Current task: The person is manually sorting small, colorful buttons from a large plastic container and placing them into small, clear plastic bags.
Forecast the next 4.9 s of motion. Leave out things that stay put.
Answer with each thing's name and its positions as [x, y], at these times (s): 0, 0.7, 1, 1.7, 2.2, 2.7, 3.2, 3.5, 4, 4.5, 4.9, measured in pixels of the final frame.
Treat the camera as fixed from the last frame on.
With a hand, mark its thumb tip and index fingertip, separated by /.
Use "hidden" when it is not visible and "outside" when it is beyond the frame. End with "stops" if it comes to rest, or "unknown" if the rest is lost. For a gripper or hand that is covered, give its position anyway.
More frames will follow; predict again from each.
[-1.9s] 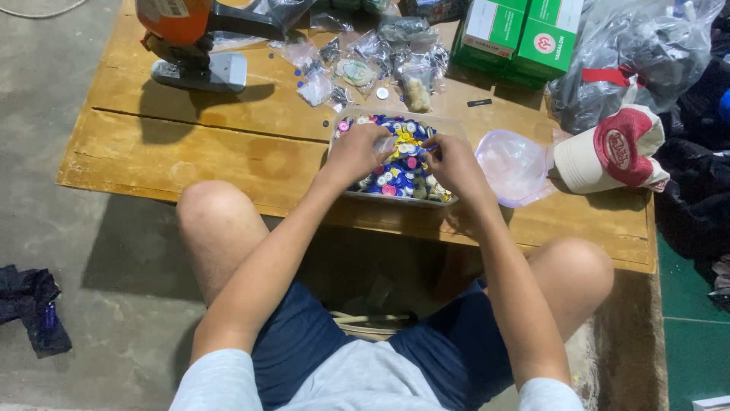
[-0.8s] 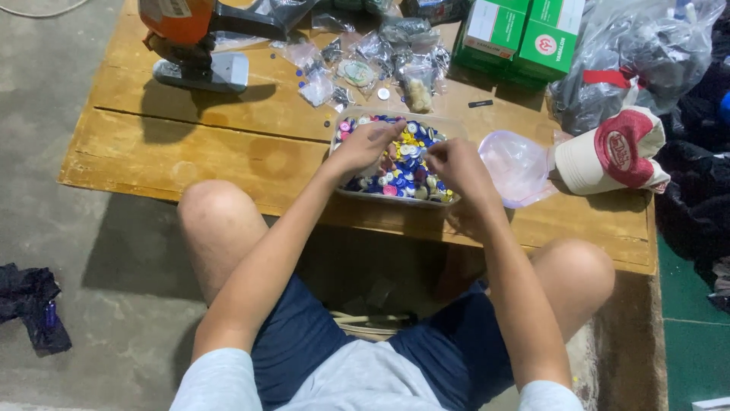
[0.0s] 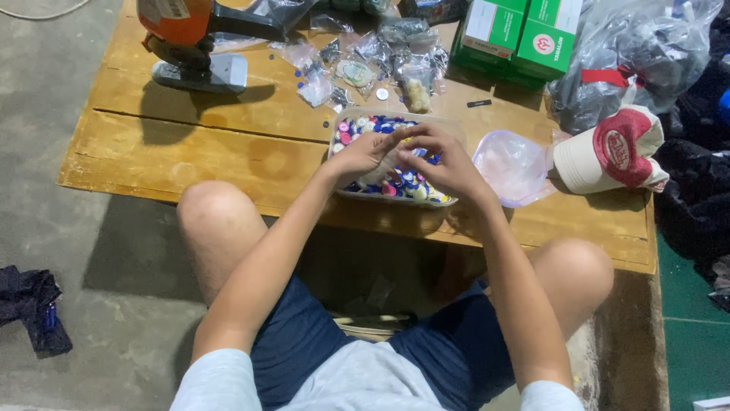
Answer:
small clear plastic bag: [386, 158] [396, 139] [402, 135] [405, 123] [406, 121] [407, 125] [402, 129] [403, 140] [387, 120] [382, 102] [368, 115]
left hand: [406, 126]/[409, 161] [403, 156]/[406, 144] [410, 141]/[413, 140] [406, 139]/[399, 118] [405, 137]/[397, 111] [407, 141]/[402, 112] [406, 147]/[399, 126] [416, 162]/[412, 143] [399, 134]/[394, 120] [394, 121]/[389, 112] [391, 124]/[384, 111]
right hand: [398, 154]/[394, 148] [414, 140]/[407, 131] [417, 133]/[418, 120] [432, 122]/[425, 124] [424, 129]/[421, 119] [416, 143]/[411, 129] [418, 140]/[414, 130] [413, 142]/[412, 132] [425, 165]/[431, 148] [418, 158]/[420, 142] [412, 156]/[409, 150]

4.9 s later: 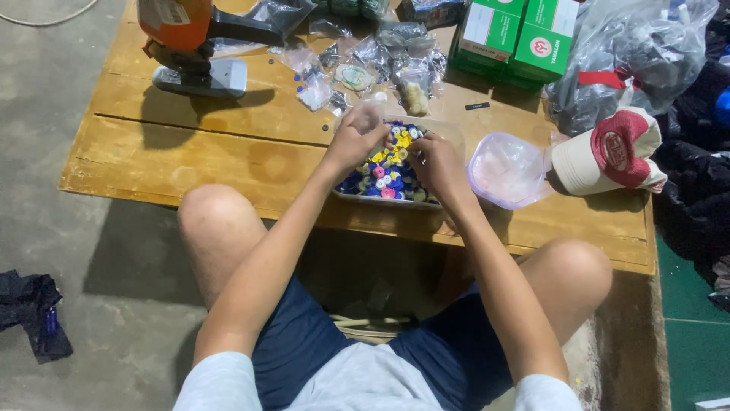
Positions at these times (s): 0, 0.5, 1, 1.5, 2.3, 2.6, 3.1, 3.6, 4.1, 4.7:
small clear plastic bag: [366, 118] [371, 140] [372, 152] [379, 146] [366, 138] [375, 142] [370, 135] [375, 138] [379, 141] [357, 120]
left hand: [389, 126]/[382, 113] [377, 152]/[373, 145] [376, 169]/[376, 157] [384, 151]/[386, 140] [358, 148]/[364, 132] [371, 146]/[376, 134] [362, 144]/[369, 126] [373, 149]/[373, 137] [390, 155]/[397, 145] [349, 131]/[357, 121]
right hand: [410, 158]/[407, 152] [414, 156]/[411, 146] [403, 168]/[396, 158] [407, 166]/[408, 153] [424, 162]/[425, 148] [418, 169]/[420, 149] [418, 172]/[420, 152] [424, 172]/[423, 154] [415, 137]/[420, 158] [428, 161]/[422, 154]

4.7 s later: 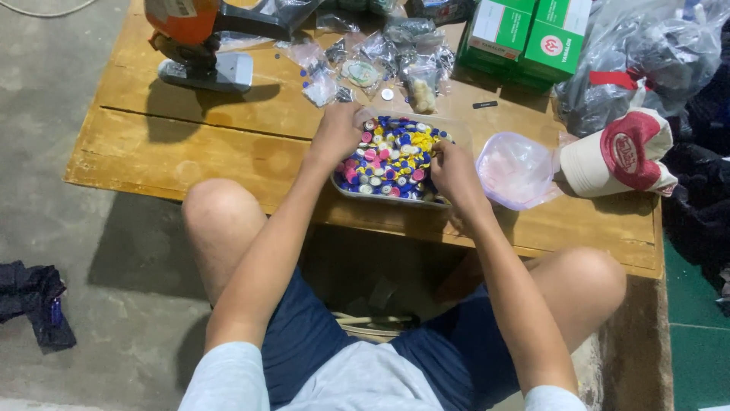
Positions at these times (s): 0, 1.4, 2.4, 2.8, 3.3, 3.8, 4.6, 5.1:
small clear plastic bag: [364, 116] [367, 136] [385, 171] [383, 143] [380, 151] [384, 150] [384, 143] [387, 137]
left hand: [356, 127]/[363, 118] [374, 150]/[377, 153] [379, 184]/[381, 190] [377, 157]/[385, 160] [376, 170]/[376, 175] [393, 161]/[385, 166] [398, 156]/[388, 161] [394, 148]/[393, 149]
right hand: [435, 160]/[428, 152] [410, 161]/[411, 155] [404, 193]/[399, 198] [410, 170]/[398, 165] [422, 177]/[410, 173] [414, 181]/[401, 181] [406, 172]/[397, 177] [412, 171]/[411, 162]

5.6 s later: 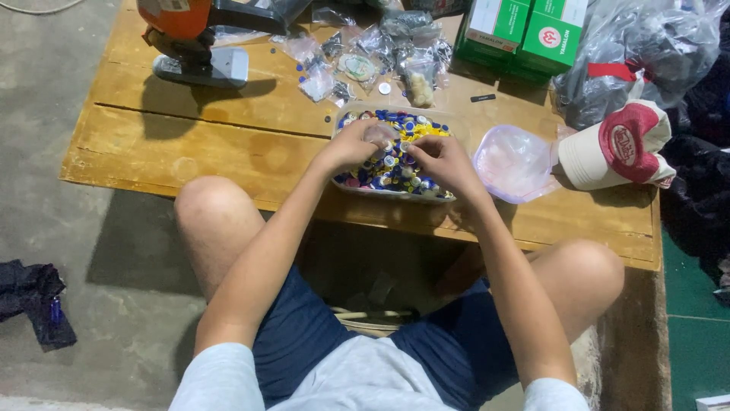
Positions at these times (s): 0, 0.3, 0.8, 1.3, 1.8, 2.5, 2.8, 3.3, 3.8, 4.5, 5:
small clear plastic bag: [380, 135] [386, 145] [389, 150] [396, 134] [398, 139] [396, 141] [397, 142] [394, 138] [374, 112] [370, 114] [372, 118]
round white button: [406, 147] [401, 155] [396, 162] [413, 137] [410, 135] hidden hidden hidden hidden hidden hidden
left hand: [393, 149]/[386, 127] [385, 166]/[389, 142] [388, 166]/[394, 140] [404, 139]/[405, 135] [405, 145]/[411, 141] [409, 149]/[404, 137] [414, 149]/[411, 138] [407, 131]/[410, 129] [397, 106]/[374, 91] [387, 95]/[362, 89] [371, 87]/[383, 103]
right hand: [407, 149]/[406, 146] [403, 158]/[405, 157] [400, 164]/[402, 158] [417, 138]/[419, 136] [414, 131]/[417, 129] [412, 138]/[413, 130] [409, 142]/[408, 135] [430, 125]/[428, 111] [418, 162]/[414, 150] [438, 150]/[436, 134] [436, 155]/[440, 137]

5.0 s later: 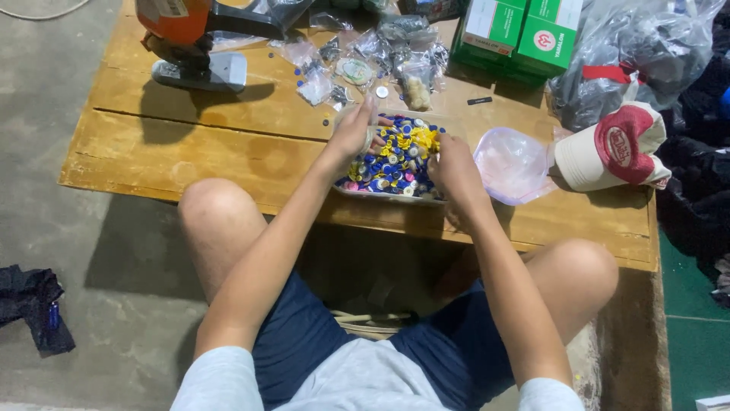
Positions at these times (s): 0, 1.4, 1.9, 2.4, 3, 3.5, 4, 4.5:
small clear plastic bag: [370, 123] [370, 120] [369, 119] [368, 118] [377, 119] [389, 129] [388, 130] [404, 126]
left hand: [368, 93]/[381, 108] [380, 123]/[377, 133] [383, 124]/[380, 130] [381, 118]/[383, 127] [383, 111]/[391, 117] [409, 136]/[405, 129] [385, 100]/[414, 133] [410, 116]/[412, 138]
right hand: [433, 160]/[437, 142] [414, 158]/[411, 140] [399, 157]/[390, 138] [438, 150]/[438, 142] [415, 134]/[414, 130] [410, 133]/[406, 123] [420, 120]/[422, 115] [419, 128]/[407, 120]

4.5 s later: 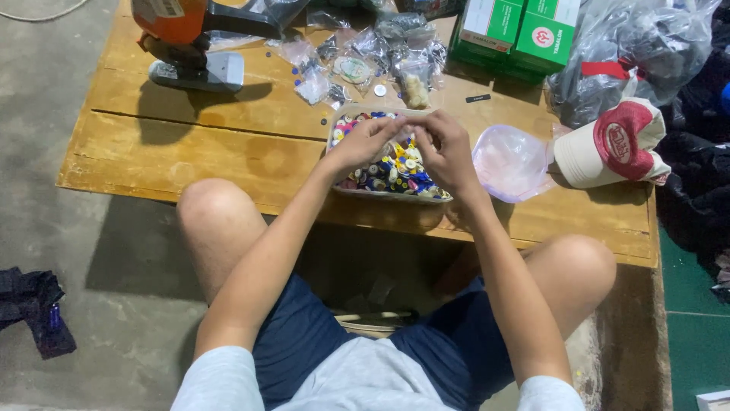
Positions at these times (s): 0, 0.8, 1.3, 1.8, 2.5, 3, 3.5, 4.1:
small clear plastic bag: [401, 123] [380, 128] [356, 114] [366, 117] [362, 106] [399, 73] [393, 100] [397, 102]
left hand: [407, 113]/[409, 135] [391, 113]/[394, 120] [370, 118]/[363, 107] [379, 127]/[371, 124] [380, 111]/[368, 110] [427, 91]/[400, 67] [407, 114]/[401, 96] [410, 116]/[402, 86]
right hand: [416, 125]/[403, 117] [403, 136]/[406, 131] [402, 165]/[403, 160] [417, 165]/[417, 148] [390, 162]/[384, 154] [421, 156]/[420, 154] [429, 165]/[427, 159] [419, 161]/[422, 148]

